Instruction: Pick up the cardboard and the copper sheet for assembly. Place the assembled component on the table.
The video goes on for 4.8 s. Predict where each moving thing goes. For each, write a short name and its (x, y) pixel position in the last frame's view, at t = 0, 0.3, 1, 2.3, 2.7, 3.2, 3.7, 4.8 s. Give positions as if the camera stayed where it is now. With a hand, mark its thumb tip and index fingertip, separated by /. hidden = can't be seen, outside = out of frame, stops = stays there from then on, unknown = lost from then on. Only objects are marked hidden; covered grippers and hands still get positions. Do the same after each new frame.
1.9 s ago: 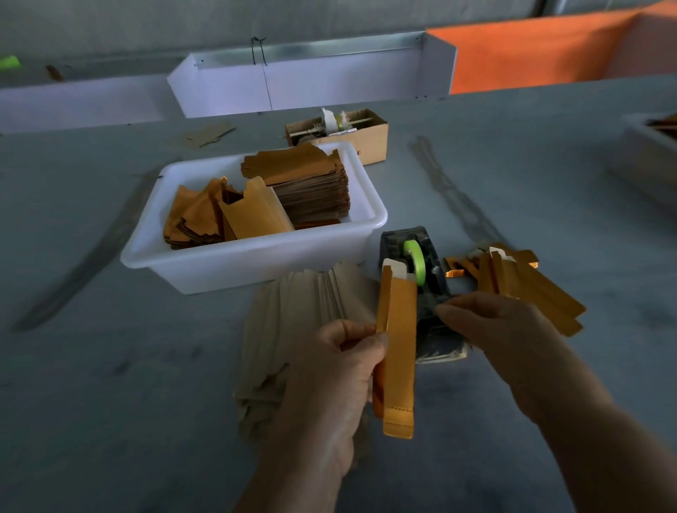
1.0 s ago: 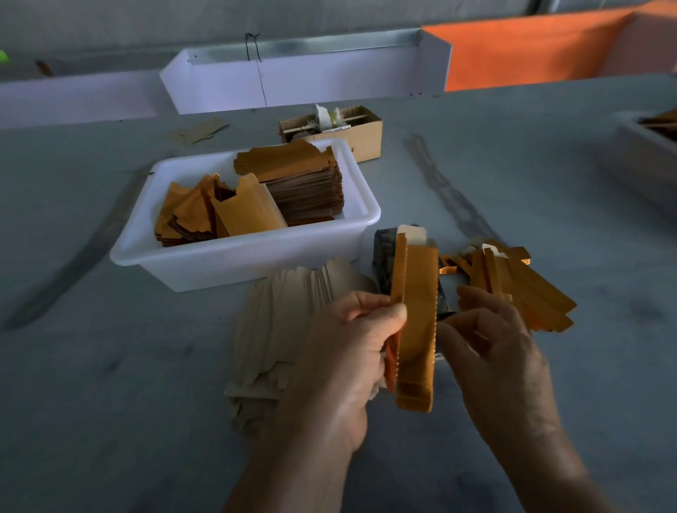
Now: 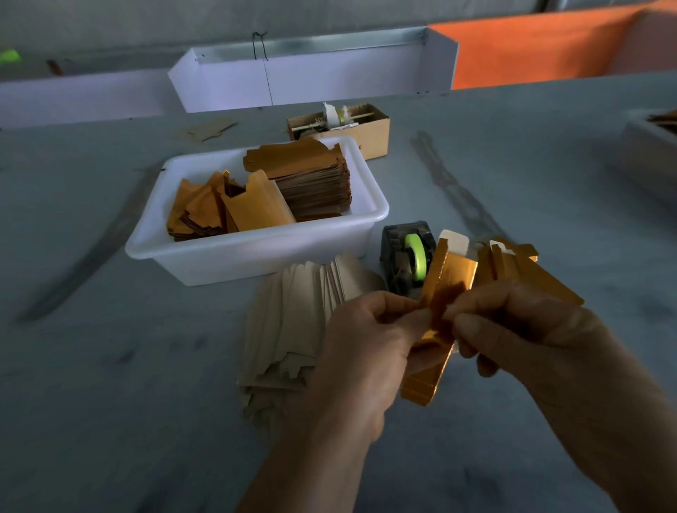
copper-faced cardboard blank: (439, 315) (433, 320) (435, 313) (507, 289) (519, 277) stops
copper-faced cardboard blank: hidden hidden hidden (363, 305) (357, 289) (384, 286) (396, 312) (416, 352)
left hand: (434, 309)/(438, 310) (436, 316)/(440, 317) (424, 312)/(444, 321) (363, 299)/(321, 267) (336, 280)/(329, 296) (368, 300)/(368, 309) (400, 316)/(387, 295) (413, 331)/(421, 356)
right hand: (468, 335)/(439, 312) (447, 335)/(415, 301) (418, 320)/(444, 304) (507, 277)/(513, 282) (517, 284)/(524, 269) (424, 311)/(425, 269) (430, 343)/(411, 317) (436, 330)/(418, 308)

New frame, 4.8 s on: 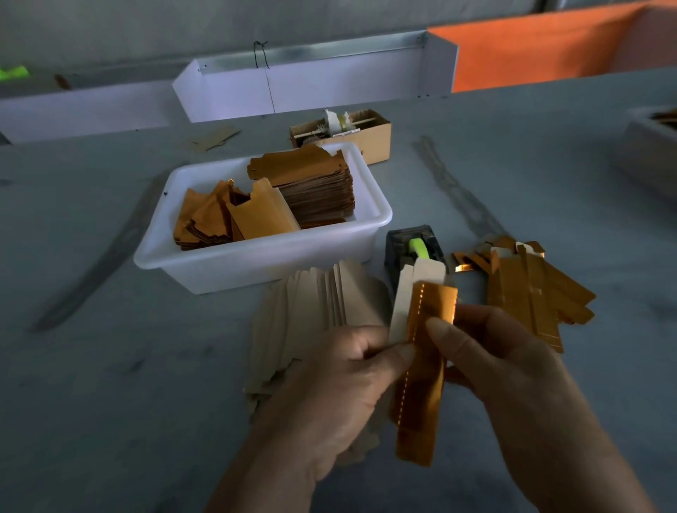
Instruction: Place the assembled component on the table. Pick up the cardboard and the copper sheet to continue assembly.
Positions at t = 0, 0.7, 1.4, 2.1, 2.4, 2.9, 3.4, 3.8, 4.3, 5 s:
copper-faced cardboard blank: (423, 358) (438, 311) (438, 332) (427, 322) (425, 324) (426, 322) (448, 316) (452, 318) (451, 338) (460, 312)
left hand: (419, 337)/(428, 361) (408, 377)/(405, 340) (424, 326)/(424, 337) (412, 320)/(418, 328) (413, 324)/(419, 332) (412, 321)/(420, 333) (437, 306)/(440, 316) (436, 315)/(439, 320) (449, 337)/(457, 336) (440, 324)/(461, 345)
right hand: (443, 336)/(423, 314) (414, 319)/(418, 314) (438, 290)/(419, 297) (440, 305)/(437, 310) (437, 301)/(433, 306) (458, 320)/(461, 336) (451, 331)/(457, 341) (487, 326)/(484, 332) (437, 340)/(433, 295) (437, 326)/(459, 299)

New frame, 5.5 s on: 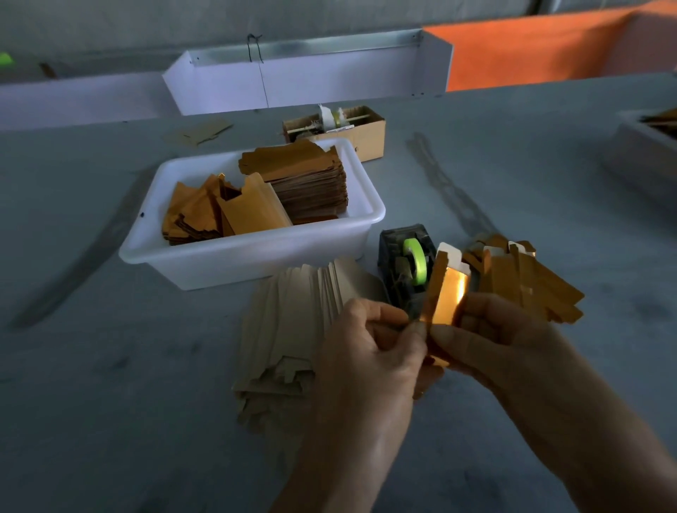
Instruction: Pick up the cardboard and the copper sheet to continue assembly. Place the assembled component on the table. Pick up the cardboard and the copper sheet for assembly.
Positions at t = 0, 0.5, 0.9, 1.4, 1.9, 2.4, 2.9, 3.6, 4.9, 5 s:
copper-faced cardboard blank: (444, 309) (513, 283) (511, 276) stops
copper-faced cardboard blank: hidden (362, 301) (356, 282) (395, 297) (382, 321) (386, 319) (407, 360) (431, 302) (424, 318) (428, 318)
left hand: (426, 316)/(412, 309) (369, 306)/(320, 290) (324, 280)/(318, 295) (391, 332)/(360, 318) (395, 320)/(384, 310) (400, 315)/(410, 342) (405, 338)/(404, 322) (432, 386)/(418, 354) (411, 314)/(421, 317) (415, 314)/(424, 319)
right hand: (438, 344)/(423, 317) (522, 284)/(524, 277) (521, 273)/(528, 258) (407, 329)/(391, 316) (394, 353)/(416, 346) (390, 356)/(387, 338) (414, 327)/(407, 321) (411, 305)/(404, 322) (431, 305)/(427, 312) (432, 301)/(427, 308)

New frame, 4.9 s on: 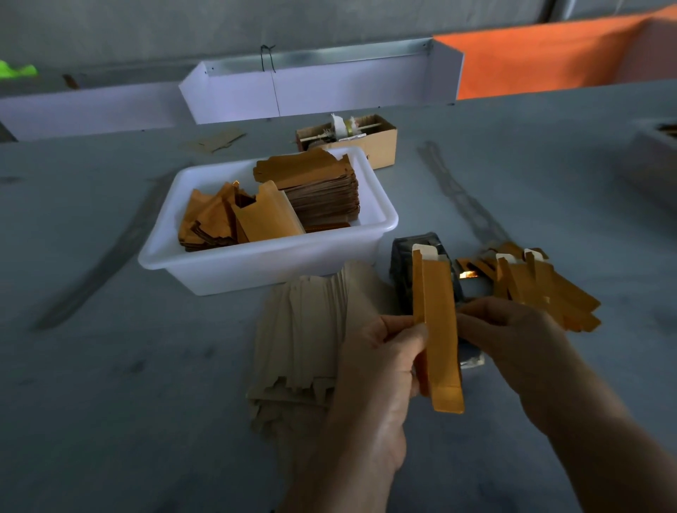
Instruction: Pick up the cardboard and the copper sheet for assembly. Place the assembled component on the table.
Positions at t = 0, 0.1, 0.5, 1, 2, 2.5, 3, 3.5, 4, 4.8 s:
copper-faced cardboard blank: (438, 328) (442, 327) (439, 327) (458, 323) (462, 343) (461, 345) (463, 323) (473, 349) (531, 293) (551, 314)
copper-faced cardboard blank: hidden hidden hidden hidden hidden hidden hidden (369, 302) (369, 317) (405, 329)
left hand: (425, 323)/(435, 326) (429, 323)/(438, 328) (424, 323)/(431, 329) (445, 311)/(452, 315) (454, 347)/(469, 346) (469, 343)/(479, 349) (444, 340)/(463, 356) (438, 350)/(442, 350) (357, 302)/(329, 301) (428, 356)/(392, 338)
right hand: (444, 314)/(440, 322) (446, 311)/(441, 318) (465, 328)/(463, 339) (457, 339)/(458, 346) (462, 353)/(451, 297) (448, 345)/(470, 322) (432, 347)/(473, 322) (462, 339)/(455, 316) (532, 306)/(543, 293) (431, 370)/(408, 339)

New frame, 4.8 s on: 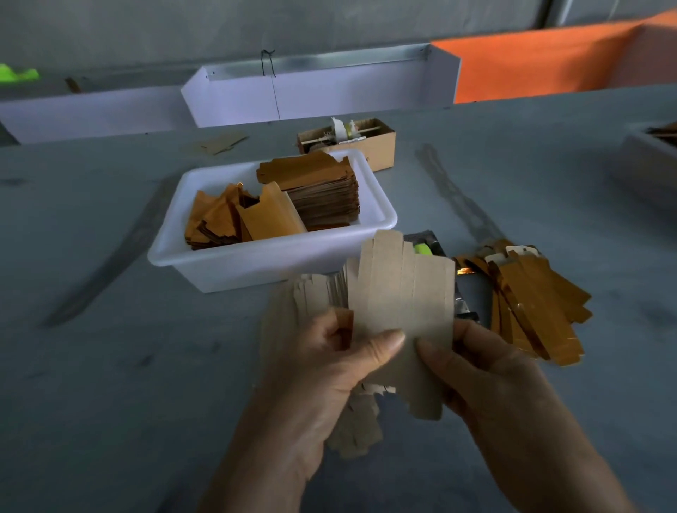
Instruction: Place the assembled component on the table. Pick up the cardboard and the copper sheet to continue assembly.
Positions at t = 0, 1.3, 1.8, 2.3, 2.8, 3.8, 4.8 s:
copper-faced cardboard blank: (404, 317) (436, 378) (440, 331) (447, 313) (432, 350) (444, 337) (447, 320)
left hand: (425, 341)/(393, 328) (441, 363)/(453, 368) (431, 340)/(427, 313) (444, 356)/(441, 334) (421, 344)/(418, 343) (431, 328)/(437, 332) (437, 309)/(439, 314)
right hand: (429, 357)/(407, 329) (433, 357)/(417, 343) (421, 322)/(416, 317) (438, 307)/(418, 344) (426, 304)/(417, 331) (446, 303)/(441, 310) (448, 328)/(453, 337)

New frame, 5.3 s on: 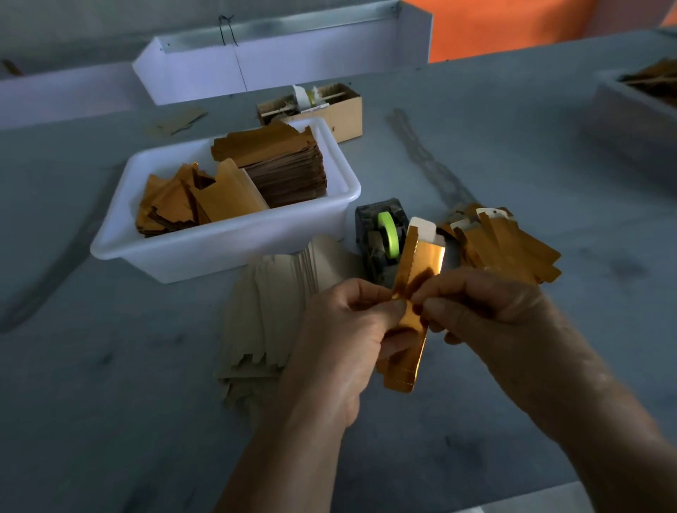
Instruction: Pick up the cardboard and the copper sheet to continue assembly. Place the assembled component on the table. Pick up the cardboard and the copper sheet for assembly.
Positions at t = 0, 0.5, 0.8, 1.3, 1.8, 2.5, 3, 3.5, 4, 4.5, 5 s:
copper-faced cardboard blank: (414, 304) (411, 315) (412, 319) (414, 293) (411, 311) (476, 262) (472, 258) stops
copper-faced cardboard blank: hidden hidden hidden hidden (335, 264) (331, 278) (324, 267) (373, 283) (373, 292) (377, 312) (396, 329)
left hand: (409, 300)/(407, 299) (412, 312)/(417, 311) (422, 316)/(424, 316) (400, 303)/(417, 308) (403, 302)/(395, 281) (318, 272)/(294, 287) (303, 264)/(294, 275) (374, 315)/(361, 294) (382, 301)/(373, 294) (384, 299)/(396, 312) (385, 303)/(386, 314)
right hand: (423, 308)/(408, 303) (408, 313)/(428, 287) (406, 311)/(429, 288) (396, 302)/(423, 277) (401, 304)/(405, 288) (477, 254)/(490, 236) (467, 261)/(462, 245) (393, 301)/(389, 279) (383, 311)/(400, 311) (391, 302)/(392, 296) (392, 294)/(387, 290)

